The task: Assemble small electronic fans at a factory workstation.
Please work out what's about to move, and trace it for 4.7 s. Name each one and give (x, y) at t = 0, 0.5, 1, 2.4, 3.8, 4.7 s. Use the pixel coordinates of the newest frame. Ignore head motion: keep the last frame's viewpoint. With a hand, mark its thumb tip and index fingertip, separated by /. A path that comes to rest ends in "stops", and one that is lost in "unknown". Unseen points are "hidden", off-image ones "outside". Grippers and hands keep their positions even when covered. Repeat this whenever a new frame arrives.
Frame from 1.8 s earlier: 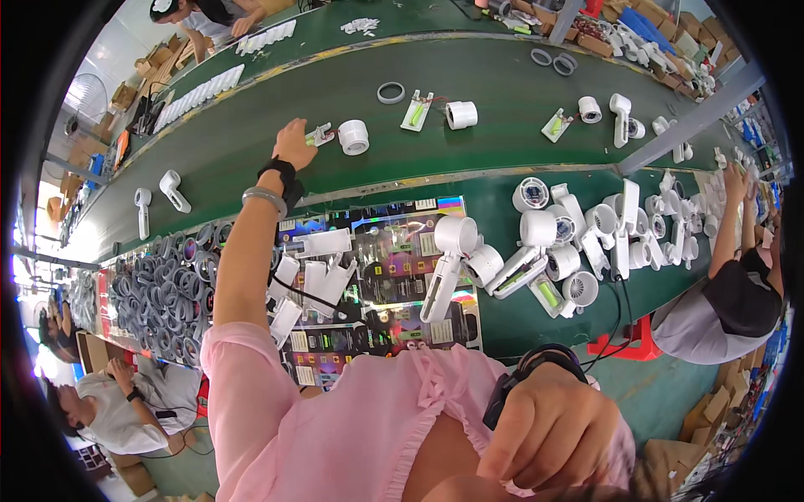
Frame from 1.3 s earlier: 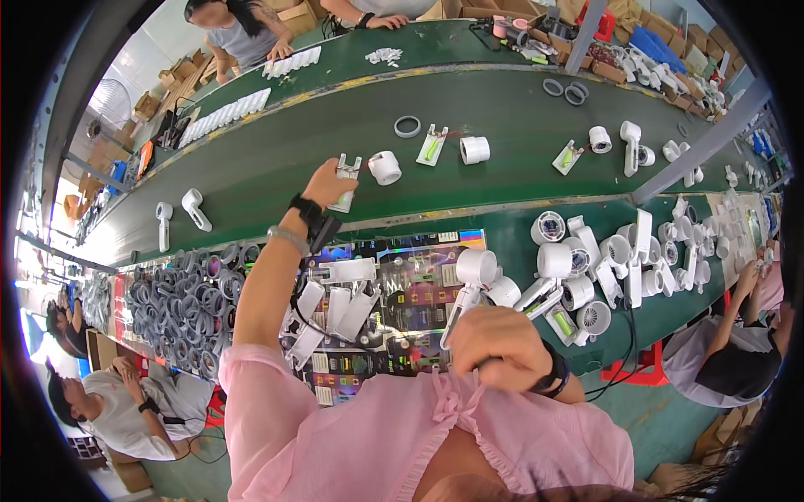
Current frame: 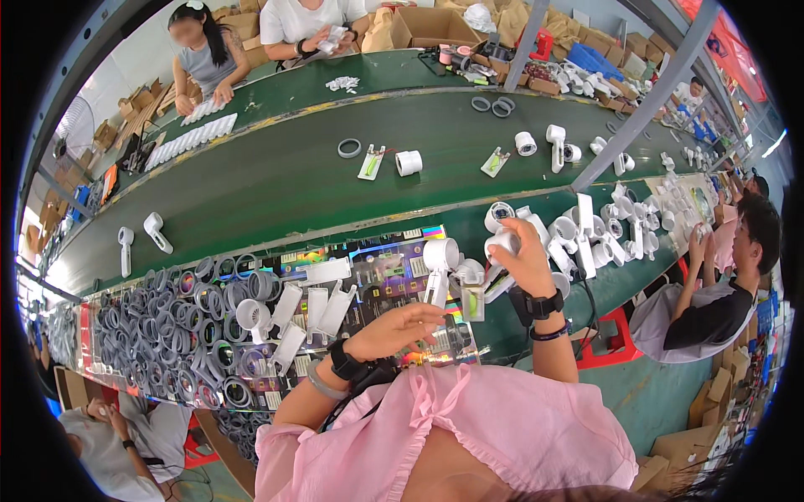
white fan motor wired to battery plate: (500, 248) (483, 251) stops
white fan motor wired to battery plate: (404, 162) (404, 162) (404, 162) (451, 281) (576, 240) (574, 232)
left hand: (431, 326)/(443, 310) (362, 202)/(362, 200) (363, 175)/(340, 168) (393, 295)/(398, 281) (422, 299)/(432, 294) (381, 284)/(389, 281)
right hand: (495, 250)/(506, 224) (495, 247)/(501, 222) (496, 252)/(499, 232) (450, 295)/(458, 245) (561, 243)/(567, 225) (432, 184)/(432, 175)

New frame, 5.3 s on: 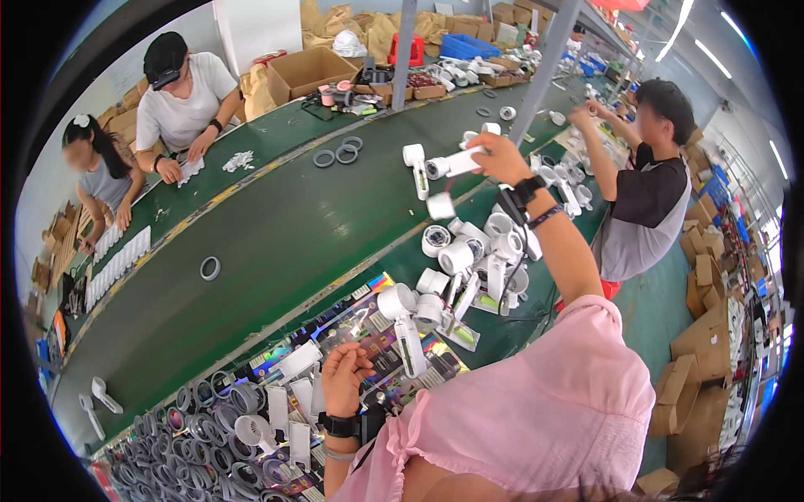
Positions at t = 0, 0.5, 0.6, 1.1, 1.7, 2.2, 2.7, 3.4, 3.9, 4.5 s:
white fan motor wired to battery plate: (442, 201) (484, 214) stops
white handheld fan body with loose motor: (420, 169) (420, 169) (420, 169) (420, 169) (403, 178) (366, 237) (352, 357) (342, 378) (327, 390) (330, 383)
left hand: (350, 353)/(356, 347) (352, 354)/(356, 348) (352, 353)/(356, 347) (353, 355)/(358, 349) (355, 353)/(362, 347) (353, 352)/(360, 346) (320, 344)/(349, 333) (301, 358)/(334, 340) (301, 367)/(334, 338) (305, 365)/(326, 342)
right hand: (475, 157)/(469, 150) (544, 238)/(543, 235) (543, 234)/(545, 230) (414, 190)/(422, 187) (423, 193)/(432, 195) (417, 226)/(416, 233) (412, 381)/(402, 353) (396, 412)/(401, 395) (369, 411)/(366, 406) (360, 393)/(330, 365)

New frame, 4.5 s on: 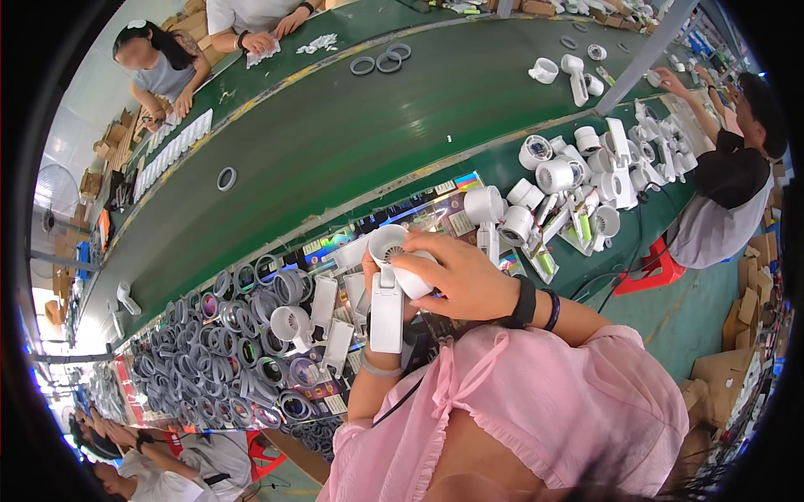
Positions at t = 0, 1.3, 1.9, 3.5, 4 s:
white handheld fan body with loose motor: (391, 282) (459, 232) stops
white fan head housing: (543, 70) (543, 70) (524, 89) (545, 83) (651, 131)
left hand: (366, 258)/(394, 236) (425, 248)/(431, 242) (420, 251)/(428, 242) (435, 240)/(443, 232) (409, 247)/(416, 241)
right hand: (421, 299)/(398, 261) (538, 95)/(539, 77) (530, 97)/(531, 95) (557, 93)/(555, 89) (665, 141)/(660, 141)

